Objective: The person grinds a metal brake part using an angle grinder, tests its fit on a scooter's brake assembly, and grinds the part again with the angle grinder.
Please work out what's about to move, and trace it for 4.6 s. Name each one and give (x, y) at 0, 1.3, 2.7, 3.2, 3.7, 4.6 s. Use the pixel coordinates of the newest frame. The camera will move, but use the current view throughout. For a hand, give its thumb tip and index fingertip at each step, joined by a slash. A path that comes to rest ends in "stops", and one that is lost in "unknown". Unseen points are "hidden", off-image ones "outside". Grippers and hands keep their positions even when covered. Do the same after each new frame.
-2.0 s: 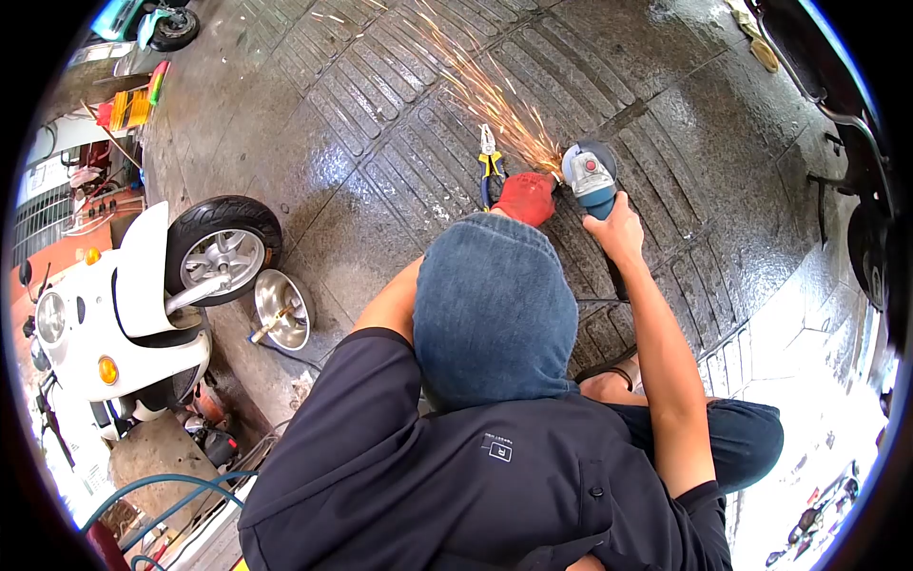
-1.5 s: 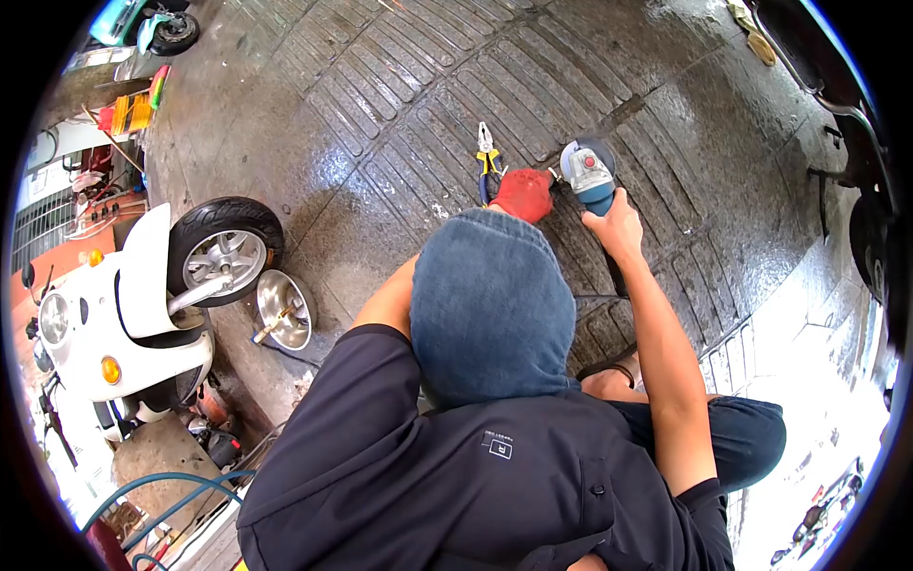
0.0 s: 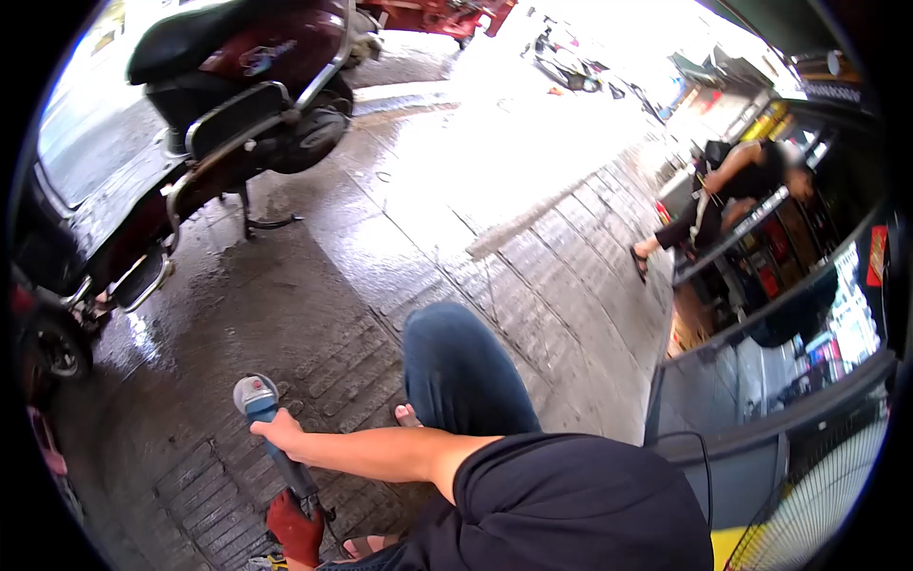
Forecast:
blue angle grinder: (270, 425) (248, 471) outside outside stops
dark metal brake bracket: hidden hidden (271, 522) (271, 522) (220, 481) (151, 250)
left hand: (314, 508)/(292, 496) (287, 503)/(296, 489) outside (281, 535)/(257, 526) (227, 495)/(225, 488) (147, 273)/(153, 268)
right hand: (253, 428)/(272, 421) (247, 486)/(248, 488) (319, 511)/(323, 504) (322, 510)/(329, 502) (247, 472)/(256, 475) (159, 246)/(168, 249)

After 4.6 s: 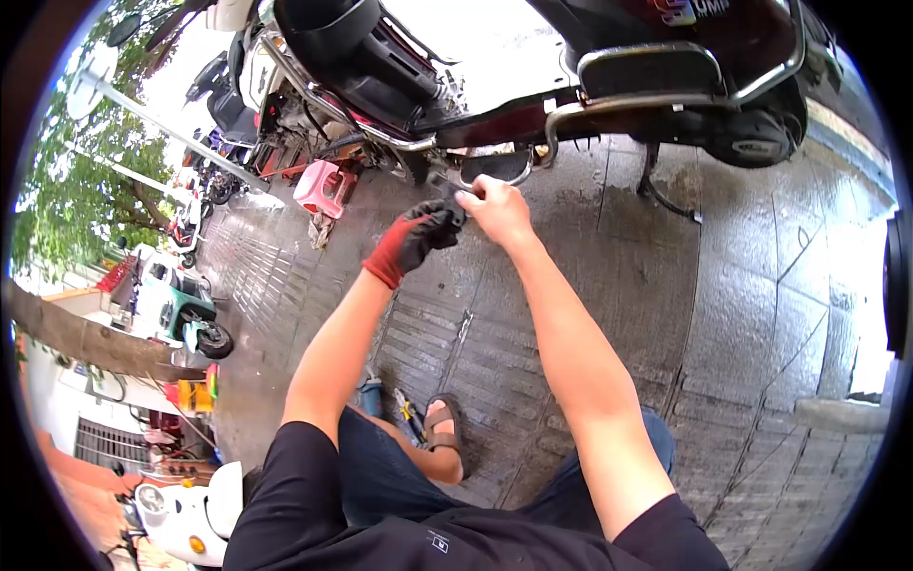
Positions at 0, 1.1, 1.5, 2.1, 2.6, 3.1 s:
dark metal brake bracket: (449, 197) (612, 353) (618, 422) (569, 413) (612, 296) hidden
brake caliper on hose: hidden (388, 149) (403, 148) (389, 176) stops
dark red scooter: (521, 100) (521, 100) (521, 100) (521, 100) (521, 100) (494, 90)
left hand: (440, 213)/(451, 208) (421, 140)/(423, 140) (433, 141)/(434, 142) (413, 162)/(407, 163) (376, 176)/(377, 172) (304, 149)/(316, 137)
right hand: (459, 198)/(475, 198) (613, 363)/(625, 370) (615, 424)/(637, 426) (570, 414)/(585, 416) (611, 307)/(629, 318) unknown

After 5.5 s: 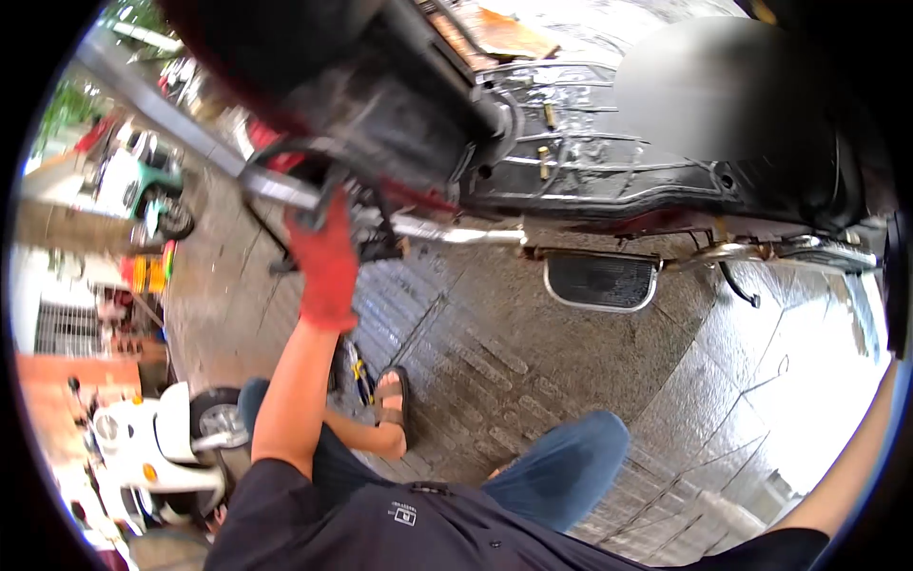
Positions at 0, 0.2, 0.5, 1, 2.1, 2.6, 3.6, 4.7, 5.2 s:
dark metal brake bracket: hidden hidden (829, 333) (504, 458) (426, 427) (421, 427) (437, 426) (400, 418) (438, 397)
brake caliper on hose: hidden hidden hidden hidden hidden hidden (402, 272) (316, 334) (319, 341)
dark red scooter: hidden (550, 157) (551, 155) (575, 118) stops

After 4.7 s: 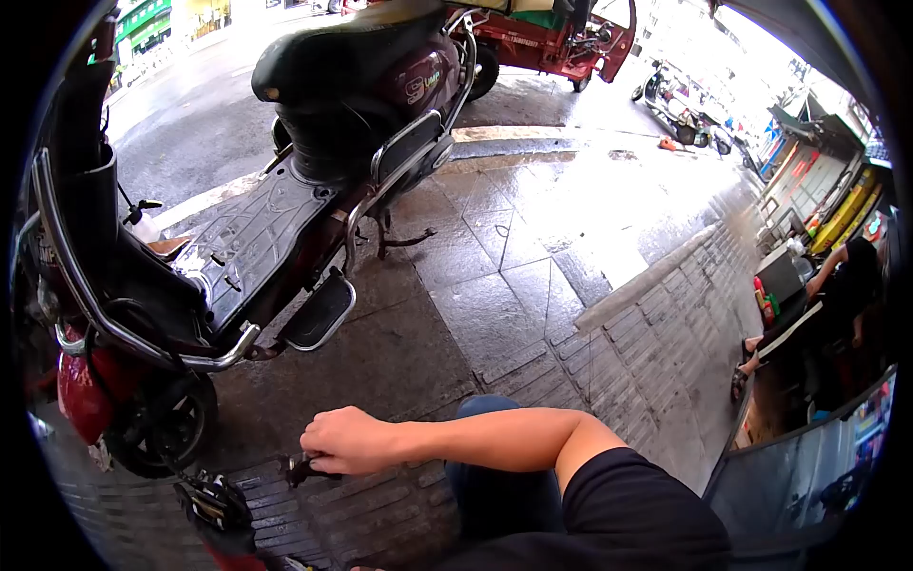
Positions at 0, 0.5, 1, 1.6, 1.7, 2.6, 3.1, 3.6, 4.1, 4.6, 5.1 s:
dark metal brake bracket: (304, 468) (304, 421) (244, 417) (231, 449) (231, 450) (228, 457) (229, 450) (226, 452) (230, 453) stops
brake caliper on hose: (215, 501) (204, 487) (226, 472) (221, 480) (220, 483) (220, 485) (225, 480) stops
left hand: (210, 500)/(195, 475) (180, 503)/(186, 472) (228, 487)/(210, 463) (233, 493)/(203, 469) (233, 495)/(203, 470) (232, 498)/(196, 470) (229, 493)/(207, 471) (233, 492)/(203, 470) (233, 493)/(206, 474) (237, 497)/(207, 479) (241, 495)/(208, 471)
right hand: (317, 467)/(323, 455) (312, 417)/(323, 411) (249, 407)/(254, 414) (226, 433)/(234, 440) (225, 434)/(234, 439) (223, 447)/(238, 447) (221, 436)/(233, 442) (217, 439)/(228, 440) (224, 444)/(237, 440) stops

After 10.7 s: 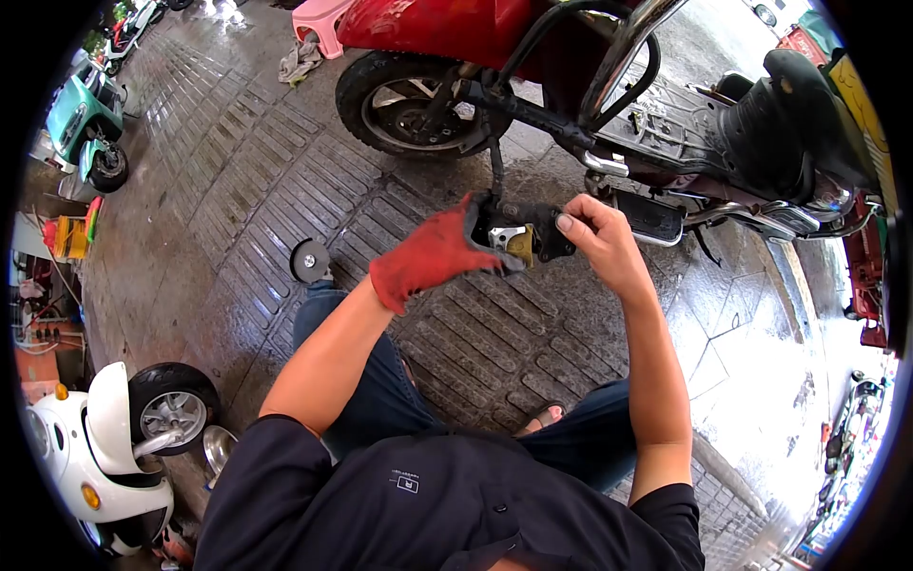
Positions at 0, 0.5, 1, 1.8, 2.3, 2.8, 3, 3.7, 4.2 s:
dark metal brake bracket: (549, 231) (553, 225) (550, 226) (546, 226) (568, 209) (585, 235) (577, 245) (420, 247) (408, 262)
brake caliper on hose: (505, 237) (529, 229) (534, 229) (517, 231) (498, 231) (502, 151) stops
left hand: (499, 265)/(469, 193) (507, 259)/(486, 205) (501, 260)/(482, 198) (501, 264)/(480, 194) (501, 267)/(487, 199) (552, 276)/(549, 241) (570, 287)/(562, 265) (419, 258)/(411, 252) (337, 311)/(331, 308)
right hand: (561, 220)/(569, 227) (565, 214)/(571, 222) (561, 214)/(569, 224) (557, 214)/(561, 223) (586, 209)/(577, 220) (596, 244)/(589, 256) (589, 261)/(580, 263) (523, 393)/(529, 382) (526, 385)/(531, 377)

